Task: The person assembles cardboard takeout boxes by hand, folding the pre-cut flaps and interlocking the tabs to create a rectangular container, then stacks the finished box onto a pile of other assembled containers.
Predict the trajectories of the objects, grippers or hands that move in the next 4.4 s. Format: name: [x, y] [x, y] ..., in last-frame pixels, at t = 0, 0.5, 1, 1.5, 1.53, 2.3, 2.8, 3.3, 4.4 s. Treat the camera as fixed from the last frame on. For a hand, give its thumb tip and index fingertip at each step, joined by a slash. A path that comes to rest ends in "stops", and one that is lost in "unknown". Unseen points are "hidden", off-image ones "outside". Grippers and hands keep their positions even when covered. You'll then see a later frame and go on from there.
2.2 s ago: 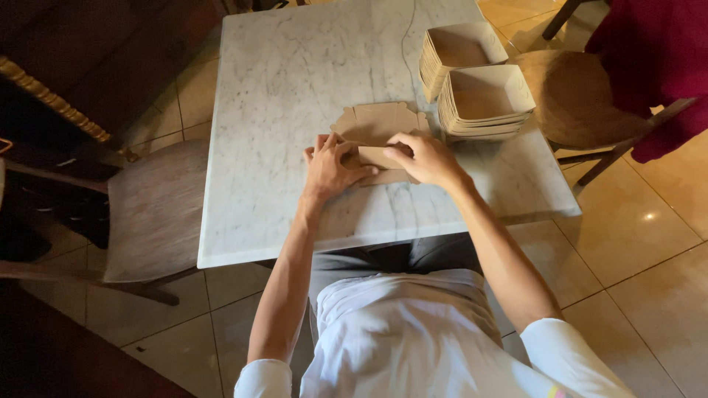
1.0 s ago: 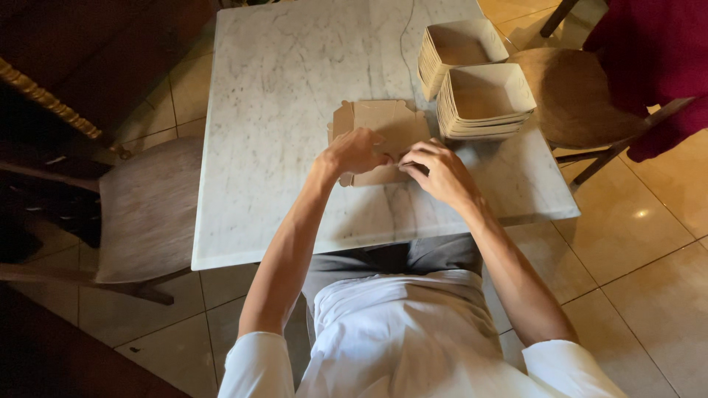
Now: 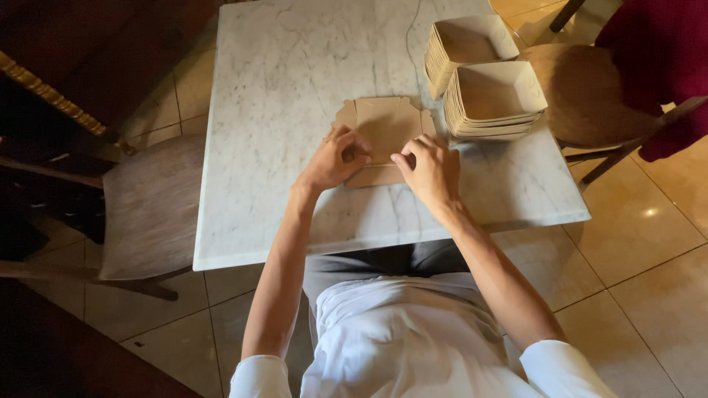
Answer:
left hand: [371, 165]/[367, 150] [362, 161]/[371, 150] [362, 166]/[371, 148] [369, 172]/[367, 146] [369, 173]/[367, 146] [372, 161]/[373, 157] [391, 166]/[396, 167] [388, 169]/[396, 169] [388, 173]/[397, 140]
right hand: [396, 160]/[405, 158] [348, 195]/[359, 166] [367, 190]/[378, 168] [403, 188]/[404, 160] [406, 189]/[407, 158] [403, 180]/[408, 170] [415, 156]/[420, 155] [412, 149]/[416, 144] [421, 178]/[420, 161]

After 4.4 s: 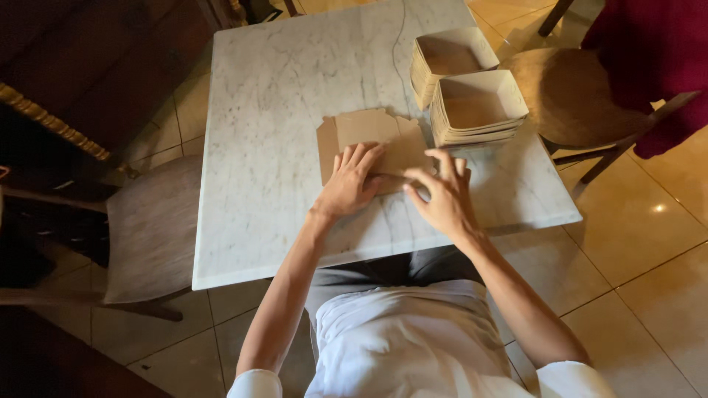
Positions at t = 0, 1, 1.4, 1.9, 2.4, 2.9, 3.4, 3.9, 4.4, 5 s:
left hand: [379, 184]/[386, 153] [333, 194]/[345, 191] [357, 177]/[345, 183] [357, 169]/[351, 160] [356, 180]/[349, 167] [356, 182]/[349, 169] [355, 182]/[351, 169] [371, 188]/[376, 175] [358, 185]/[351, 186] [346, 185]/[351, 184]
right hand: [411, 188]/[409, 172] [391, 195]/[388, 184] [388, 171]/[384, 166] [386, 167]/[384, 153] [381, 172]/[380, 162] [378, 192]/[376, 174] [416, 179]/[428, 150] [392, 190]/[394, 190] [385, 207]/[383, 183] [386, 169]/[384, 169]

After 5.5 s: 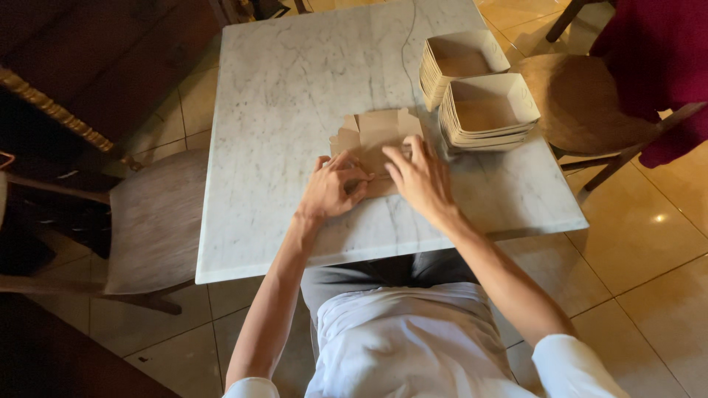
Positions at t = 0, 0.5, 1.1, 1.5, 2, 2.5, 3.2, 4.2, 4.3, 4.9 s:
brown cardboard box blank: [381, 153] [380, 152] [380, 154] [382, 157] [385, 158] [383, 157] [371, 157] [367, 158] stops
left hand: [368, 189]/[367, 185] [365, 187]/[365, 184] [369, 211]/[360, 175] [360, 199]/[353, 188] [353, 170]/[348, 168] [346, 183]/[351, 172] [344, 190]/[346, 174] [390, 198]/[392, 176] [388, 194]/[393, 177] [391, 196]/[393, 185]
right hand: [391, 165]/[387, 152] [408, 186]/[398, 181] [379, 170]/[379, 145] [388, 193]/[389, 192] [385, 200]/[368, 188] [380, 201]/[367, 189] [389, 201]/[381, 170] [408, 166]/[410, 163] [405, 163]/[409, 158] [425, 190]/[419, 184]

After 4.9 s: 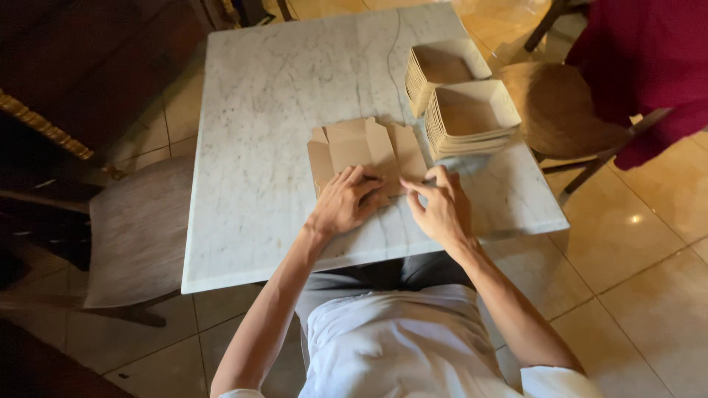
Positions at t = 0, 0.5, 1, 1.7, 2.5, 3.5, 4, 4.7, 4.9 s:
brown cardboard box blank: [353, 161] [354, 158] [358, 155] [375, 118] [391, 121] [381, 125] [398, 117] [382, 126] [387, 128]
left hand: [379, 199]/[381, 188] [380, 208]/[378, 189] [361, 199]/[360, 190] [372, 106]/[372, 118] [398, 103]/[373, 73] [377, 105]/[369, 85] [355, 110]/[354, 104] [394, 121]/[372, 117] [382, 116]/[375, 119]
right hand: [412, 193]/[407, 187] [396, 196]/[394, 193] [391, 191]/[390, 183] [402, 109]/[400, 111] [397, 125]/[407, 126] [406, 109]/[400, 113] [412, 139]/[424, 107] [393, 140]/[405, 134] [398, 136]/[409, 132]

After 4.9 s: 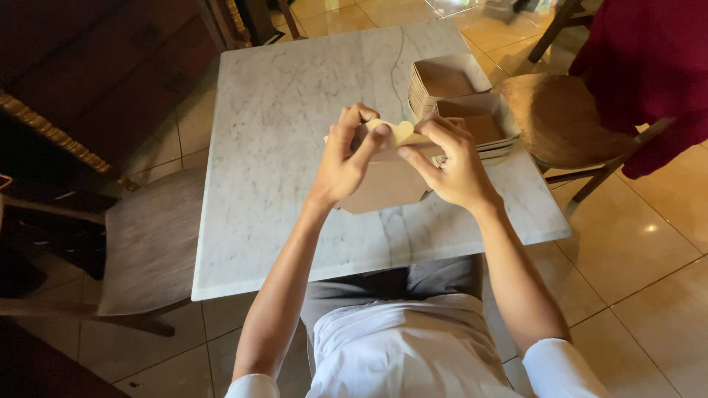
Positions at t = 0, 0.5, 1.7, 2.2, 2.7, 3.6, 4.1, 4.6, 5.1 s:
brown cardboard box blank: [389, 140] [408, 120] [403, 137] [401, 142] [395, 144] [391, 161] [393, 169] [389, 168] [397, 168]
left hand: [384, 130]/[377, 133] [388, 128]/[384, 126] [390, 147]/[391, 140] [378, 147]/[381, 138] [374, 136]/[370, 135] [384, 165]/[381, 136] [383, 180]/[389, 143] [387, 169]/[383, 140] [391, 172]/[390, 147]
right hand: [400, 148]/[410, 144] [411, 123]/[425, 101] [390, 148]/[399, 149] [412, 131]/[413, 121] [410, 130]/[412, 128] [395, 150]/[395, 155] [401, 160]/[408, 175] [392, 159]/[395, 172] [400, 161]/[410, 174]

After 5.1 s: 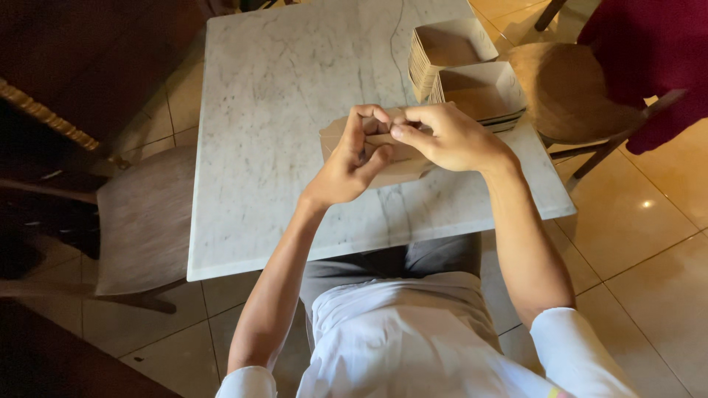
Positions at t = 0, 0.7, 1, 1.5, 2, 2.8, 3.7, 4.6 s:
brown cardboard box blank: [396, 142] [397, 126] [396, 125] [394, 133] [390, 137] [400, 143] [392, 134] [392, 145]
left hand: [390, 146]/[389, 119] [375, 106]/[377, 113] [380, 111]/[384, 120] [384, 115]/[385, 123] [389, 121]/[387, 131] [401, 132]/[392, 144] [381, 134]/[384, 128] [398, 159]/[403, 152]
right hand: [400, 135]/[410, 148] [424, 111]/[428, 107] [428, 102]/[425, 107] [412, 113]/[411, 119] [397, 142]/[401, 142] [398, 156]/[414, 155] [393, 132]/[396, 138] [398, 147]/[393, 144]

